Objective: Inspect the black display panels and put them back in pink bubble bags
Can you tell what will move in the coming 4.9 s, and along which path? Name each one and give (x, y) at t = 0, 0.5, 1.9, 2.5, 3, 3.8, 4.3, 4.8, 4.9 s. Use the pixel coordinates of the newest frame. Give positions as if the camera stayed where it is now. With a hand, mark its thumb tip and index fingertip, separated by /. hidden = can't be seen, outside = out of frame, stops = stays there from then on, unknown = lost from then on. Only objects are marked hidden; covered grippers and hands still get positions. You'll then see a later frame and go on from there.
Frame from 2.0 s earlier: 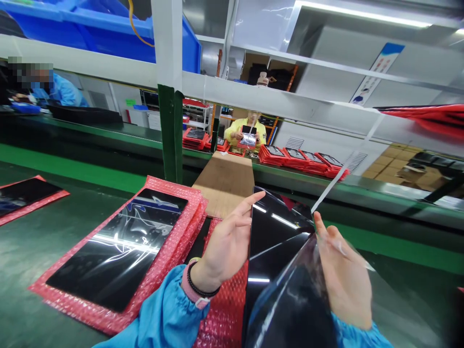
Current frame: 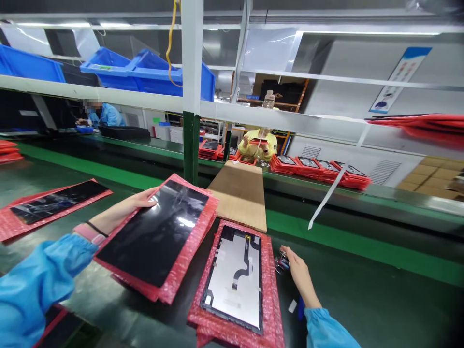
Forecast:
black display panel: (156, 232) (154, 222) stops
pink bubble bag: (158, 235) (155, 225) stops
black display panel: (235, 276) (235, 276) (235, 268) (241, 249) (242, 256) (244, 240) (274, 313) (254, 300) (276, 275)
left hand: (164, 199)/(169, 189) (160, 198)/(160, 184) (227, 272)/(238, 246) (227, 250)/(235, 226) (225, 253)/(233, 228) (226, 253)/(233, 242) (221, 311)/(239, 320) (217, 231)/(242, 232) (226, 227)/(244, 219)
right hand: (286, 245)/(284, 245) (289, 250)/(289, 245) (282, 273)/(274, 264) (313, 280)/(307, 270) (312, 285)/(306, 277) (293, 293)/(276, 293) unknown

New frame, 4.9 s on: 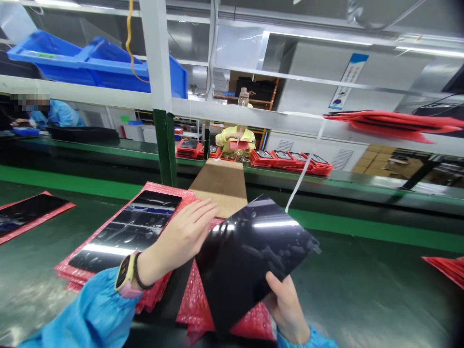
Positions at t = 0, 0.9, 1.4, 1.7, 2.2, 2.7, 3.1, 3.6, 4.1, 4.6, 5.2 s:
black display panel: (252, 259) (278, 215) (326, 234) (310, 226) (259, 195) (246, 199) (238, 211) (232, 223) (235, 232) (236, 234) (240, 229)
left hand: (208, 224)/(225, 214) (301, 233)/(305, 240) (249, 197)/(245, 206) (238, 192)/(237, 195) (199, 181)/(202, 180) (190, 179)/(191, 179) (182, 180)/(183, 178) (185, 179)/(186, 181) (199, 182)/(204, 192) (200, 183)/(206, 195) (216, 200)/(211, 195)
right hand: (265, 269)/(262, 251) (269, 230)/(248, 218) (265, 234)/(266, 235) (255, 236)/(248, 235) (271, 232)/(281, 211) (263, 251)/(245, 231) (256, 243)/(247, 229) (286, 241)/(285, 262) (269, 228)/(269, 249) (252, 241)/(250, 244) (256, 243)/(256, 226)

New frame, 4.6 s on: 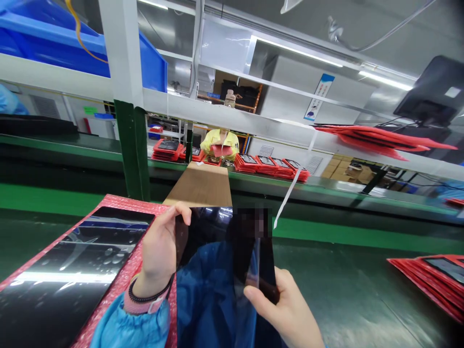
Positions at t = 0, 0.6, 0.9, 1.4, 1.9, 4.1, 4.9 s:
black display panel: (225, 280) (229, 278) (231, 276) (254, 275) (258, 272) (222, 284) (236, 284)
left hand: (176, 207)/(185, 224) (197, 233)/(191, 226) (205, 240)/(193, 224) (239, 277)/(221, 228) (255, 303)/(237, 241) (216, 259)/(216, 200) (214, 240)/(216, 204)
right hand: (245, 285)/(242, 285) (252, 290)/(252, 268) (271, 272)/(270, 280) (287, 254)/(299, 266) (282, 243)/(291, 255) unknown

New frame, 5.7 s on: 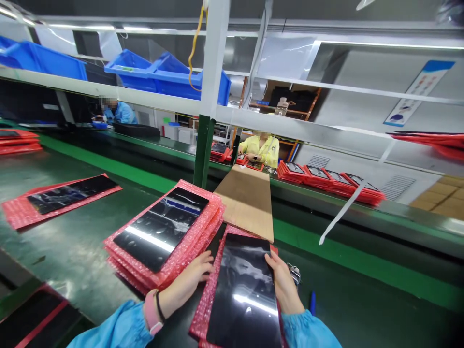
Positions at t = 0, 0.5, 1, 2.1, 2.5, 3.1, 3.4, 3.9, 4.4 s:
black display panel: (245, 293) (243, 295) (244, 294) (162, 227) stops
pink bubble bag: (238, 292) (238, 292) (239, 295) (165, 232) (162, 228) stops
black display panel: hidden hidden hidden (246, 288) (272, 312) (296, 300) (296, 253) (283, 252) (278, 250)
left hand: (216, 268)/(215, 254) (216, 277)/(219, 271) (237, 273)/(230, 270) (175, 202)/(176, 191) (226, 233)/(231, 211) (261, 261)/(268, 256) (268, 234)/(272, 227) (270, 219)/(271, 208) (265, 217)/(266, 206)

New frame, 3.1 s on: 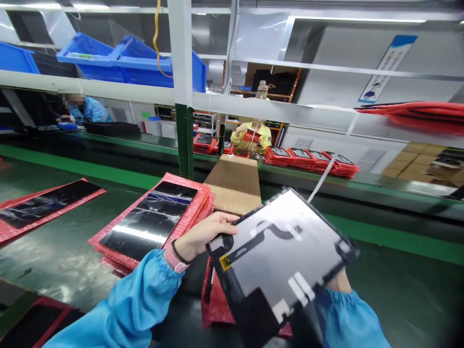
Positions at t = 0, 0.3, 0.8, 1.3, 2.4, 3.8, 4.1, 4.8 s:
black display panel: (279, 261) (276, 222) (265, 223) (261, 223) (252, 220) (301, 214) (282, 211) (255, 188)
left hand: (245, 234)/(253, 230) (251, 210)/(254, 204) (252, 197)/(253, 188) (248, 196)/(249, 187) (241, 193)/(238, 187) (244, 188)/(241, 195) (231, 182)/(231, 183) (213, 187)/(216, 188)
right hand: (320, 222)/(288, 222) (337, 226)/(308, 212) (306, 237)/(298, 208) (295, 228)/(283, 211) (282, 231)/(275, 213) (352, 249)/(335, 233) unknown

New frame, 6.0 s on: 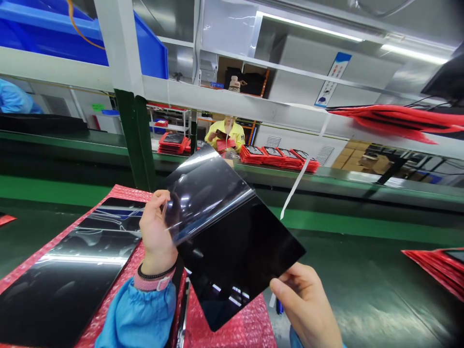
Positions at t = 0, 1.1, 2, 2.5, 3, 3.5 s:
black display panel: (225, 235) (229, 264) (229, 263) (241, 266) (260, 262) (268, 260)
left hand: (164, 198)/(165, 202) (182, 202)/(197, 209) (190, 215)/(207, 218) (206, 229)/(220, 227) (220, 257)/(197, 200) (231, 273)/(224, 233)
right hand: (269, 277)/(266, 281) (274, 264)/(258, 274) (250, 281)/(270, 241) (273, 272)/(269, 277) (290, 256)/(295, 278) (293, 249)/(305, 264)

